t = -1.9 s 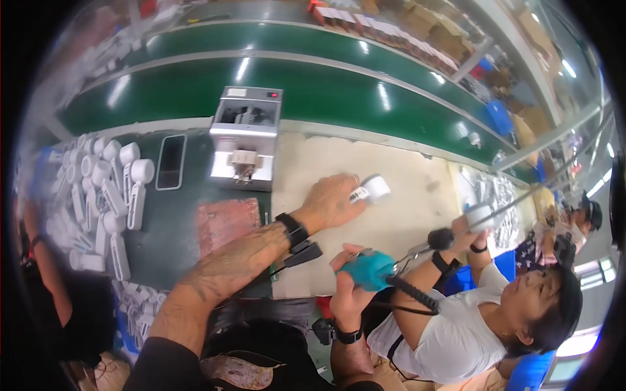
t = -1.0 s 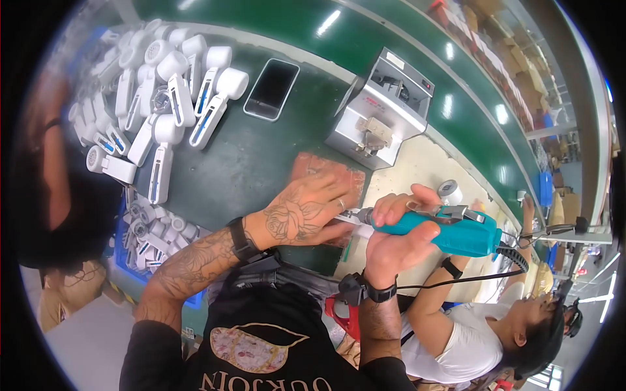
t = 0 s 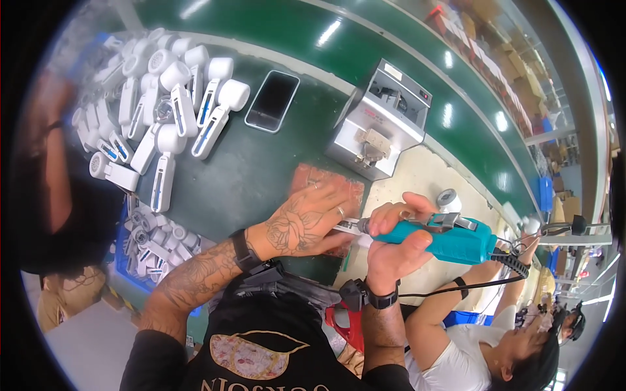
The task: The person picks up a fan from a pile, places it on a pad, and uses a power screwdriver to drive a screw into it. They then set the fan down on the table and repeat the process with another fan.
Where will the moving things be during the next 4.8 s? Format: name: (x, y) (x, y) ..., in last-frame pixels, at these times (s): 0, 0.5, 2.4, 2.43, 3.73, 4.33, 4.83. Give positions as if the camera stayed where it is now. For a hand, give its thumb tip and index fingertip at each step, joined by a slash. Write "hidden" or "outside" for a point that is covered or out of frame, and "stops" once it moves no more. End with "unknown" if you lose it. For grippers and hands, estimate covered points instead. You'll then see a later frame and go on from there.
teal power screwdriver: (438, 238) (440, 238) (444, 189) (445, 190) (447, 140) (446, 219) (442, 220)
white handheld fan: (350, 229) (352, 232) (439, 226) stops
left hand: (343, 238)/(348, 213) (343, 240)/(346, 216) (349, 222)/(358, 190) (349, 221)/(359, 190) (346, 220)/(358, 191) stops
right hand: (429, 244)/(408, 192) (430, 246)/(408, 192) (433, 182)/(411, 164) (430, 181)/(410, 164) (425, 124)/(409, 122) (431, 210)/(412, 191) (427, 213)/(409, 195)

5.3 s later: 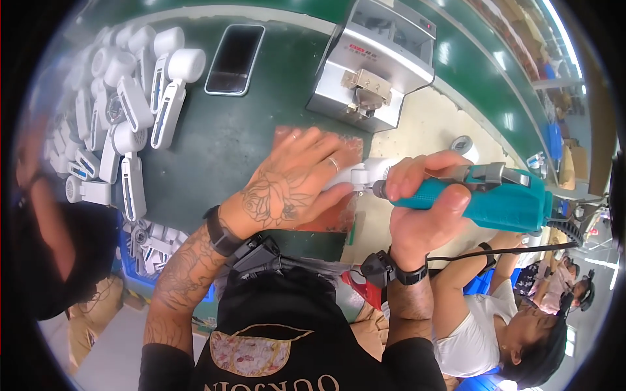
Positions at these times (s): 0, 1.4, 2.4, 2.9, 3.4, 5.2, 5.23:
teal power screwdriver: (474, 198) (451, 262) (462, 264) (508, 159) (452, 86) (479, 187) (475, 187)
white handheld fan: (357, 176) (463, 201) hidden hidden hidden hidden hidden
white handheld fan: hidden hidden (449, 174) (359, 178) (353, 173) (363, 168) (362, 168)
left hand: (342, 189)/(352, 156) (58, 91)/(50, 94) (438, 184)/(435, 169) (348, 185)/(356, 156) (350, 188)/(352, 152) (350, 180)/(361, 146) (349, 179)/(359, 146)
right hand: (469, 199)/(429, 155) (454, 272)/(428, 225) (445, 267)/(444, 228) (509, 154)/(463, 106) (438, 72)/(406, 71) (472, 191)/(435, 143) (466, 194)/(431, 144)

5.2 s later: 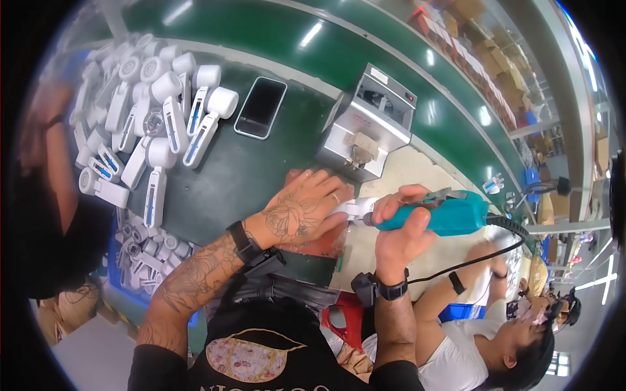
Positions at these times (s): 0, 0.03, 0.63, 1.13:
teal power screwdriver: (435, 214) (433, 215) (422, 205) (469, 209)
white handheld fan: (352, 209) (351, 209) (348, 208) (264, 157)
left hand: (342, 218)/(351, 193) (341, 217)/(350, 192) (341, 217)/(351, 192) (253, 177)/(252, 151)
right hand: (429, 214)/(406, 188) (424, 216)/(403, 189) (406, 203)/(393, 190) (476, 195)/(465, 183)

